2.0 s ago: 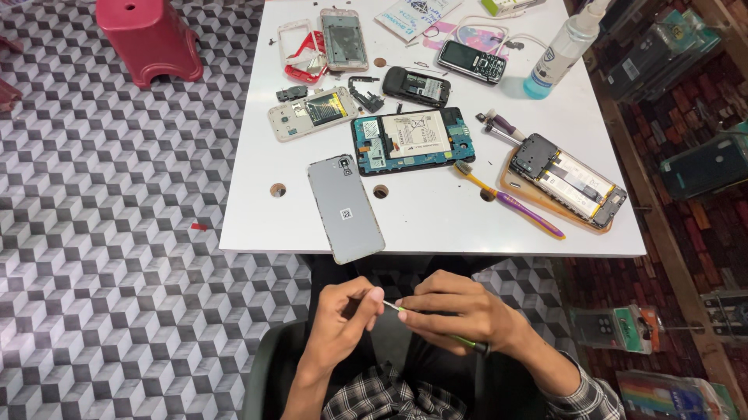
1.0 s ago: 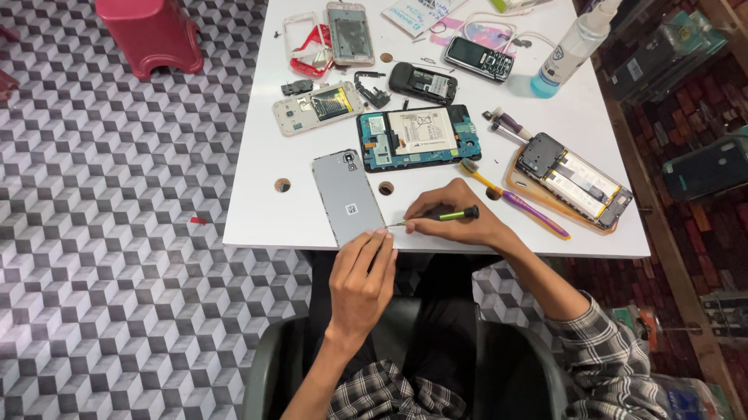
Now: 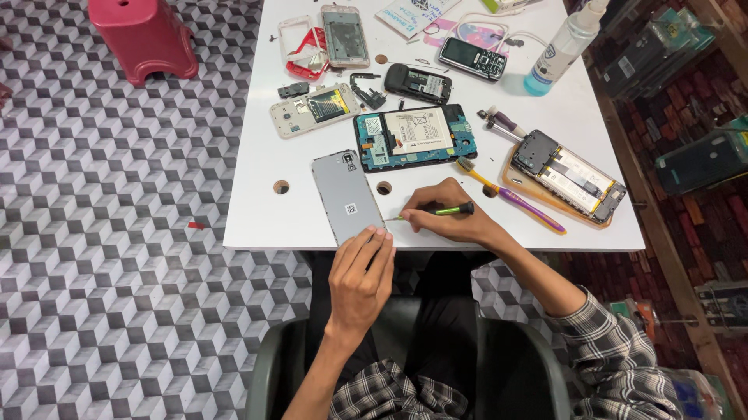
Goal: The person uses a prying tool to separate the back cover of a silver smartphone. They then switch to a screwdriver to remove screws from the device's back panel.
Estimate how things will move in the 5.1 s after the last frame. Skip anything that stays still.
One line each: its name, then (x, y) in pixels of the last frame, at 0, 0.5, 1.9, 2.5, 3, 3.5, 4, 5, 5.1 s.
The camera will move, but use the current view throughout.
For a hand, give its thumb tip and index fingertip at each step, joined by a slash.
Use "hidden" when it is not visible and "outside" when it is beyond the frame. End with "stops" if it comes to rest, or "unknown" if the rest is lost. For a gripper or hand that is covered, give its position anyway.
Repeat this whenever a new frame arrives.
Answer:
right hand: (406, 214)/(410, 220) (407, 213)/(411, 220) (407, 216)/(418, 227) (410, 219)/(422, 230) stops

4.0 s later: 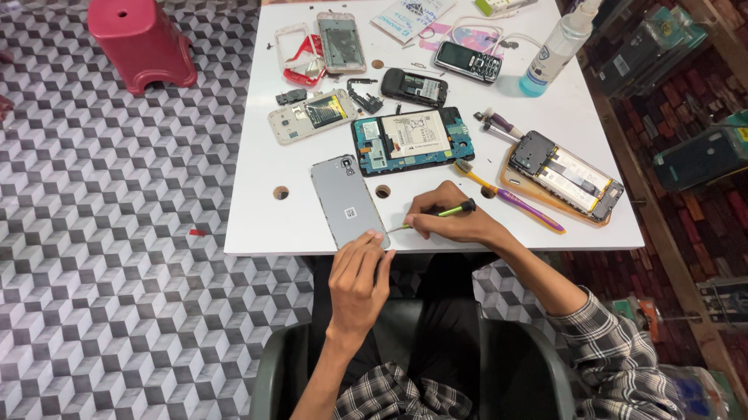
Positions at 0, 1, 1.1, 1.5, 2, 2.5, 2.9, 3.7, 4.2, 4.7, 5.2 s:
right hand: (408, 221)/(423, 233) (409, 220)/(422, 232) (409, 222)/(424, 234) (410, 222)/(422, 233) (406, 216)/(416, 228) (406, 216)/(415, 226) (406, 215)/(413, 223) (406, 217)/(414, 227) (404, 219)/(414, 228) (405, 218)/(414, 225) (405, 214)/(411, 221)

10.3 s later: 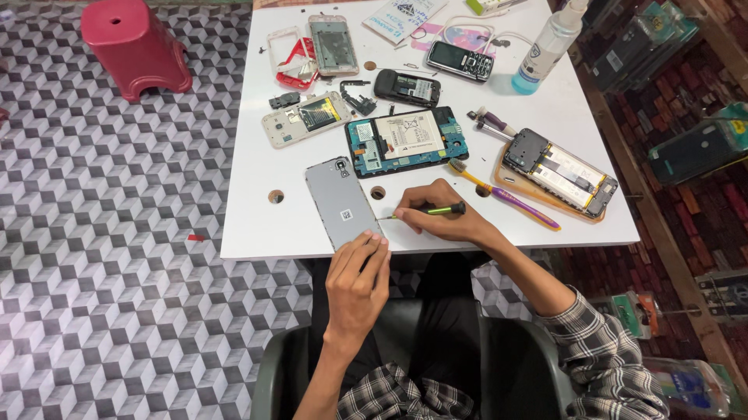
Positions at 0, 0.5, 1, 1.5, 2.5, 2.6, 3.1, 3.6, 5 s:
right hand: (399, 214)/(410, 224) (398, 214)/(408, 223) (399, 215)/(413, 226) (402, 215)/(409, 225) (395, 220)/(393, 220) (393, 217)/(388, 215) (401, 212)/(399, 216) (399, 209)/(403, 219) (399, 208)/(403, 220)

